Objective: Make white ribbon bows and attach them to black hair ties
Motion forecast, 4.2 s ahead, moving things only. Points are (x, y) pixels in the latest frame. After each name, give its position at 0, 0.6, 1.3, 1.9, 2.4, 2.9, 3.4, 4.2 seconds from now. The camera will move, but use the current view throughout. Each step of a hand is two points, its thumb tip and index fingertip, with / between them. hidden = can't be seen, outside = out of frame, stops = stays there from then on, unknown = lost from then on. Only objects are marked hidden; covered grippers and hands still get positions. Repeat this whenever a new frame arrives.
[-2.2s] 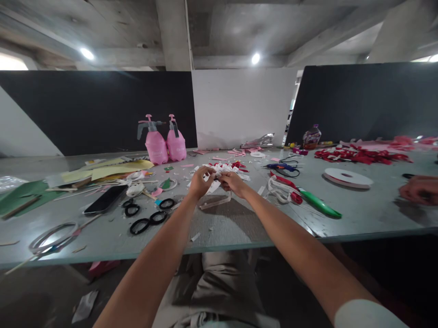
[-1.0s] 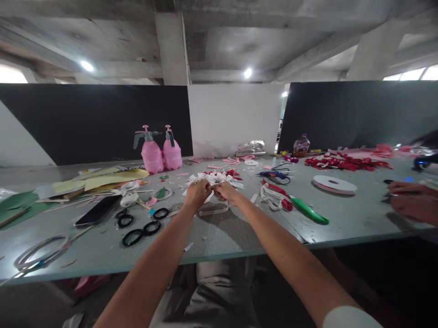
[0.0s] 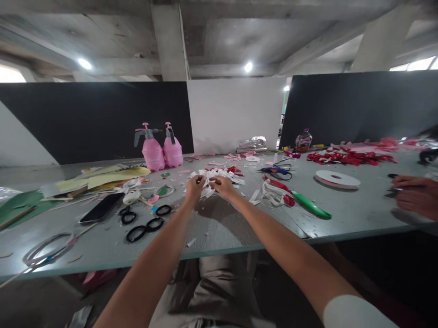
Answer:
left hand: (205, 178)/(206, 180) (211, 183)/(211, 185) (213, 182)/(213, 187) (212, 181)/(211, 182) (209, 185)/(210, 184) (211, 183)/(211, 182) (200, 178)/(201, 178) (203, 174)/(202, 181)
right hand: (210, 183)/(208, 184) (214, 185)/(217, 188) (216, 184)/(218, 186) (214, 183)/(216, 186) (213, 187)/(212, 188) (212, 181)/(215, 186) (214, 178)/(217, 183) (216, 175)/(219, 181)

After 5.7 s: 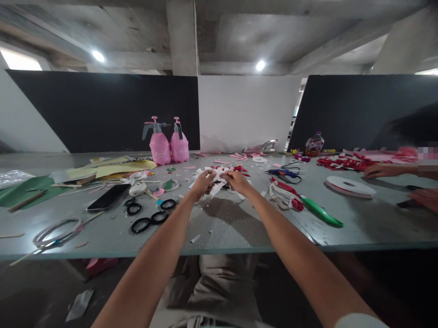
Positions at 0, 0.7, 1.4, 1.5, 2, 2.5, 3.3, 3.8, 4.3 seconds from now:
white ribbon strip: (219, 177) (223, 181) (206, 185) (206, 185) (214, 177) (217, 177) (217, 177) (221, 179) (222, 180)
right hand: (223, 177)/(221, 181) (236, 167)/(234, 172) (235, 164)/(231, 167) (235, 164)/(231, 166) (229, 167)/(226, 168) (230, 167)/(230, 167) (223, 172)/(223, 174) (219, 175)/(220, 176) (223, 172)/(224, 173)

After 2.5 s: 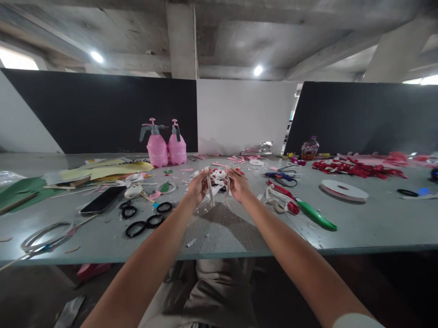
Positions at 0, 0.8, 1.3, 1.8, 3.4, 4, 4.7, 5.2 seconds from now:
left hand: (208, 171)/(210, 171) (212, 171)/(212, 175) (218, 183)/(217, 169) (219, 181)/(217, 171) (216, 181)/(214, 180) (209, 174)/(205, 176) (215, 177)/(212, 181) (214, 177)/(209, 183)
right hand: (228, 170)/(228, 170) (220, 174)/(220, 176) (217, 177)/(217, 178) (221, 175)/(222, 176) (222, 176)/(222, 177) (218, 178)/(218, 183) (216, 178)/(216, 183) (222, 175)/(224, 179)

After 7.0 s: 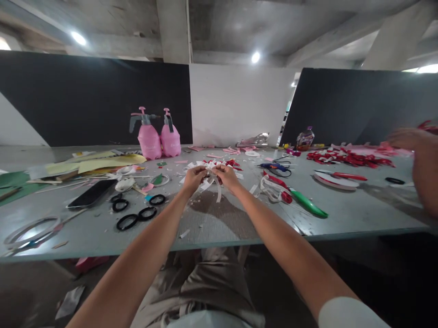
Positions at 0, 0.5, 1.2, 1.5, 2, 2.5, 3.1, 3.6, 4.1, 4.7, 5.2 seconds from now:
white ribbon strip: (212, 177) (212, 175) (208, 177) (207, 175) (204, 177) (208, 172) (205, 173) (205, 170) (210, 169) (213, 167) (213, 168)
left hand: (208, 171)/(209, 171) (208, 170)/(207, 171) (207, 169)/(205, 169) (206, 165)/(205, 166) (208, 168)/(209, 168) (206, 172)/(205, 164) (203, 171)/(202, 163) (204, 167)/(201, 164) (206, 168)/(202, 168) (214, 172)/(213, 160) (214, 170)/(216, 166)
right hand: (212, 168)/(213, 171) (211, 169)/(212, 170) (210, 171)/(208, 170) (209, 172)/(205, 167) (205, 177)/(201, 174) (211, 169)/(210, 168) (208, 171)/(204, 165) (210, 168)/(208, 160) (213, 166)/(212, 160) (214, 164)/(212, 159) (213, 166)/(213, 168)

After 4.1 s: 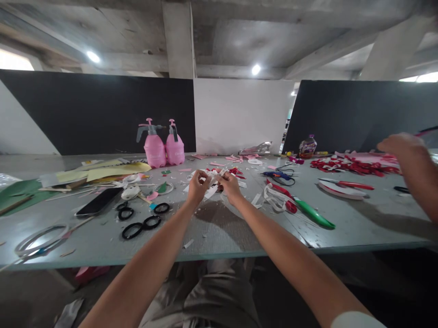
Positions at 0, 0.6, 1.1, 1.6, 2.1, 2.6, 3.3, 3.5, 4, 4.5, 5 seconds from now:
left hand: (210, 178)/(206, 178) (218, 182)/(217, 170) (218, 181)/(220, 176) unknown
right hand: (217, 176)/(216, 170) (218, 175)/(216, 170) (216, 177)/(217, 178) (217, 176)/(215, 171) (221, 171)/(218, 162) (218, 175)/(215, 164) (214, 177)/(212, 170) (216, 177)/(213, 169) (215, 176)/(216, 174) (222, 172)/(222, 177) (215, 177)/(218, 184)

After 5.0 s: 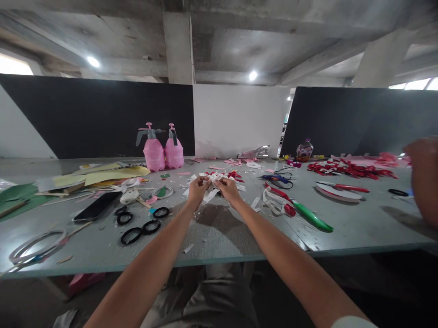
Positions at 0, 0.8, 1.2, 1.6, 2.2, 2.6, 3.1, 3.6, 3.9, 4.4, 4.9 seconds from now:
right hand: (215, 181)/(218, 188) (217, 180)/(218, 186) (216, 180)/(218, 187) (218, 179)/(219, 186) (217, 181)/(220, 187) (220, 178)/(223, 186) (215, 182)/(219, 188) (219, 178)/(221, 185) (219, 178)/(222, 186) (217, 181)/(218, 177) (216, 182)/(214, 181)

